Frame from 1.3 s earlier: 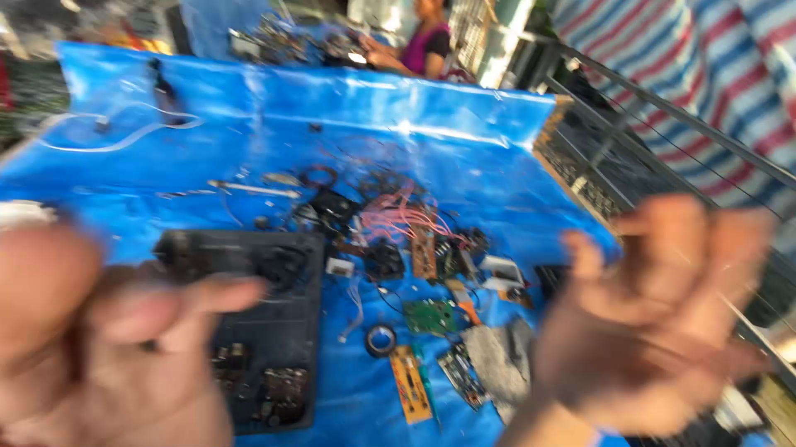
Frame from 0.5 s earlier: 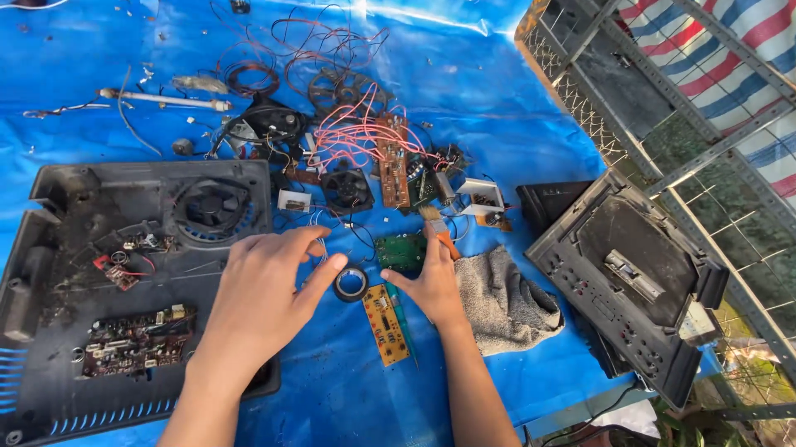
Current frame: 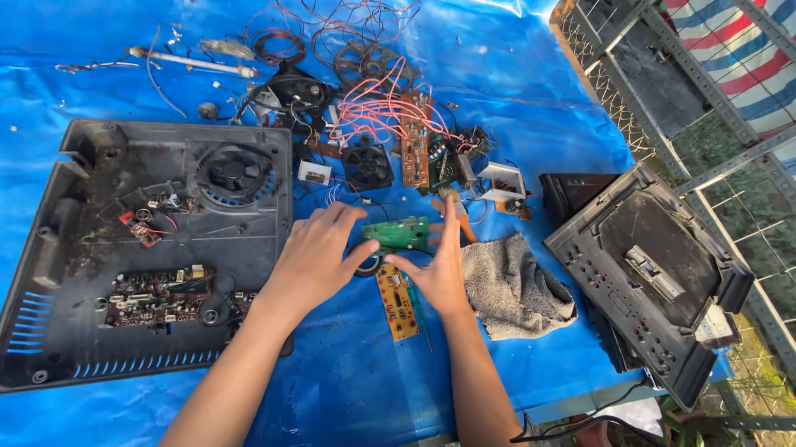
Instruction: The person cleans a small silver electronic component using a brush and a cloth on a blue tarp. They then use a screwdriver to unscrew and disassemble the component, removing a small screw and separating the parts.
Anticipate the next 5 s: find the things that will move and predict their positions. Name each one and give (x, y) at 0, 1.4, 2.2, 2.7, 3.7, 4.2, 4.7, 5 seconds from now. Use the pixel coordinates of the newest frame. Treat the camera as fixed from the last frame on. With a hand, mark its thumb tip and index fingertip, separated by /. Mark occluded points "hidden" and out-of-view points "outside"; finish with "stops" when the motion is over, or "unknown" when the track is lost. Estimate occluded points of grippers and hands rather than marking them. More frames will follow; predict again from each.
orange-handled paintbrush: (463, 221) (446, 206) (434, 201) (451, 211) (440, 189) (440, 171) (429, 185) (436, 194)
small silver metal component: (315, 174) (315, 174) (329, 161) (339, 152) (351, 197) (347, 197) stops
green circuit board: (397, 235) (409, 284) (424, 280) stops
yellow circuit board: (397, 302) (395, 331) (396, 319) stops
left hand: (373, 241)/(363, 213) (418, 296)/(417, 258) (339, 170)/(310, 160) (357, 170)/(335, 146) (341, 223)/(348, 162) (340, 224)/(341, 167) (341, 227)/(333, 164) (339, 227)/(330, 160)
right hand: (388, 256)/(451, 195) (435, 235)/(453, 224) (450, 225)/(450, 219) (487, 228)/(472, 218) (491, 175)/(479, 178) (486, 170)/(470, 167) (481, 178)/(465, 180) (488, 176)/(464, 183)

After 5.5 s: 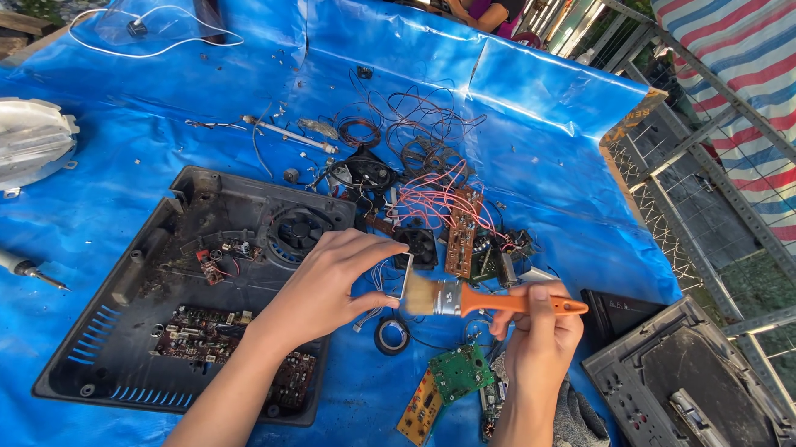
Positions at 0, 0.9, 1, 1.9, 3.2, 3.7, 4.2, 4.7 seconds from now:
orange-handled paintbrush: (490, 300) (502, 291) (503, 311) (504, 318) (475, 286) stops
left hand: (395, 311)/(406, 250) (402, 315)/(411, 253) (403, 315)/(411, 252) (403, 315)/(413, 254) (410, 302)/(395, 245) (420, 316)/(403, 252) (425, 312)/(395, 258) (426, 310)/(390, 259)
right hand: (541, 289)/(516, 294) (554, 292)/(525, 301) (557, 293)/(530, 299) (558, 294)/(530, 302) (453, 306)/(451, 294) (443, 308)/(446, 306) (438, 312)/(450, 309) (425, 316)/(451, 306)

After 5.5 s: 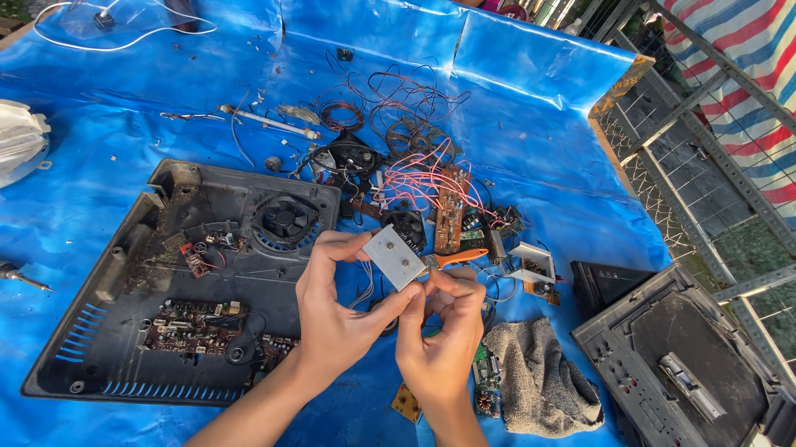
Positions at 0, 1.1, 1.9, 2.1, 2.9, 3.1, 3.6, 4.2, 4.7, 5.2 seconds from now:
small silver metal component: (394, 257) (392, 257) (383, 245) (387, 249) (405, 270) (406, 272) (408, 282) (401, 273) (396, 254) (388, 268)
left hand: (409, 286)/(365, 246) (410, 284)/(366, 249) (398, 275)/(357, 230) (403, 279)/(363, 234) (423, 303)/(379, 253) (422, 306)/(378, 255) (418, 320)/(383, 256) (416, 311)/(374, 250) (402, 289)/(377, 231) (394, 288)/(374, 246)
right hand: (415, 293)/(432, 283) (414, 295)/(427, 282) (431, 287)/(436, 256) (430, 286)/(428, 263) (450, 292)/(437, 278) (453, 291)/(437, 281) (454, 302)/(435, 302) (442, 301)/(437, 287) (510, 261)/(492, 275) (444, 278)/(437, 261)

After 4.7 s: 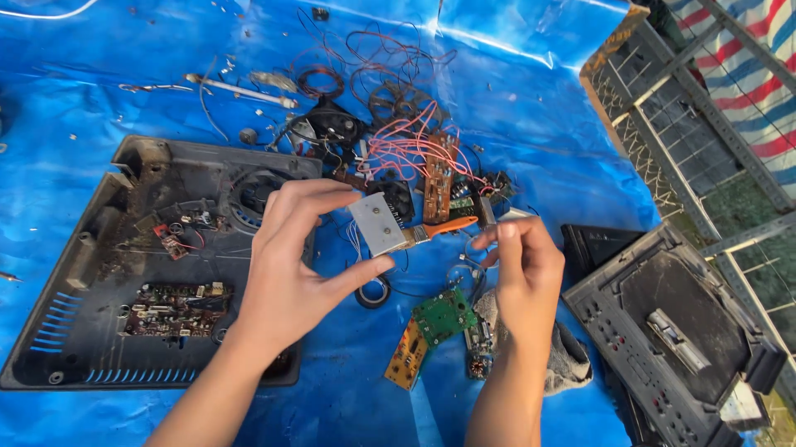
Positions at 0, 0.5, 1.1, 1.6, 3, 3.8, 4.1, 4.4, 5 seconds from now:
orange-handled paintbrush: (437, 230) (436, 232) (443, 234) (443, 234) (486, 313) (445, 326) (450, 324) (444, 320) (441, 318)
small silver metal component: (378, 225) (374, 240) (344, 259) (365, 323) (368, 373) (380, 363) stops
left hand: (386, 262)/(357, 201) (380, 260)/(358, 218) (359, 261)/(329, 236) (389, 330)/(347, 326) (382, 410)/(374, 354) (384, 386)/(379, 341) (390, 378)/(380, 339) stops
right hand: (500, 227)/(482, 242) (434, 248)/(427, 231) (352, 313)/(377, 313) (504, 355)/(494, 357) (468, 296)/(458, 332) (443, 300)/(428, 335) (447, 298)/(429, 331) (443, 296)/(425, 325) (438, 292)/(418, 319)

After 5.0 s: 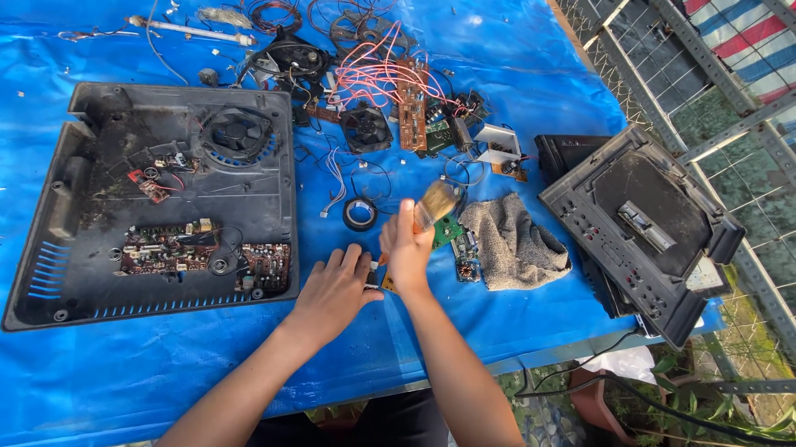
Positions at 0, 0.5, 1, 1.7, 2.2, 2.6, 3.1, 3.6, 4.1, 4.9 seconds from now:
orange-handled paintbrush: (419, 222) (424, 215) (426, 211) (444, 224) (444, 235) (416, 227) (428, 224) (416, 225) (435, 224) (438, 242)
left hand: (381, 294)/(365, 259) (377, 300)/(365, 263) (374, 302)/(365, 265) (376, 310)/(365, 258) (361, 266)/(363, 269) (360, 261)/(358, 266) (359, 261)/(356, 268) (359, 260)/(354, 269) (354, 261)/(359, 260) (352, 269)/(360, 271)
right hand: (414, 198)/(398, 226) (416, 195)/(401, 218) (411, 191)/(400, 220) (441, 205)/(428, 238) (439, 215)/(424, 248) (412, 206)/(403, 239) (416, 201)/(405, 227) (407, 204)/(394, 225) (429, 202)/(417, 236) (433, 222)/(418, 251)

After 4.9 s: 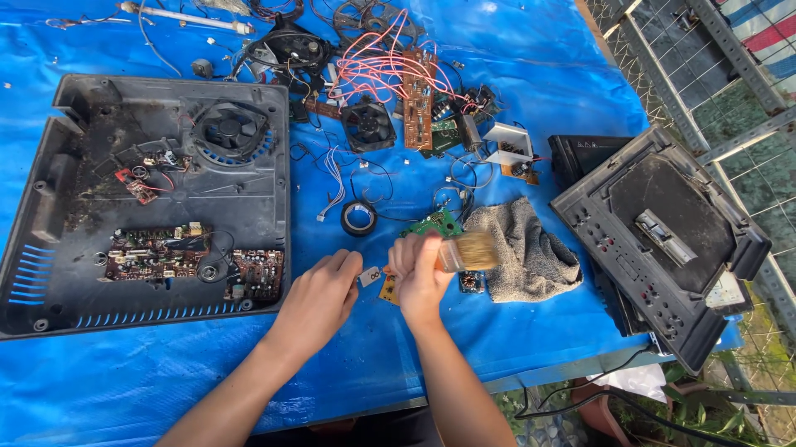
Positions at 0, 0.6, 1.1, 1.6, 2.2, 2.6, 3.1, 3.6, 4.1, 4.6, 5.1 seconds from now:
orange-handled paintbrush: (439, 257) (460, 244) (428, 241) (422, 237) (418, 241) (423, 251) (424, 253) (424, 248) (406, 248) stops
small silver metal component: (369, 276) (360, 273) (353, 276) (361, 280) (359, 279) (359, 279) (360, 278) (358, 276) hidden hidden hidden
left hand: (347, 280)/(355, 283) (339, 279)/(345, 279) (336, 280)/(351, 271) (361, 284)/(361, 277) (362, 282)/(364, 268) (362, 283)/(362, 268) (363, 282)/(362, 266) (361, 280)/(362, 264) (359, 283)/(359, 271) stops
right hand: (433, 236)/(417, 265) (459, 226)/(437, 258) (463, 232)/(422, 248) (462, 228)/(418, 234) (462, 226)/(418, 232) (468, 239)/(423, 242) (469, 241)/(426, 247) (468, 240)/(425, 246) (449, 234)/(408, 247) (444, 229)/(402, 246) (429, 225)/(408, 219)

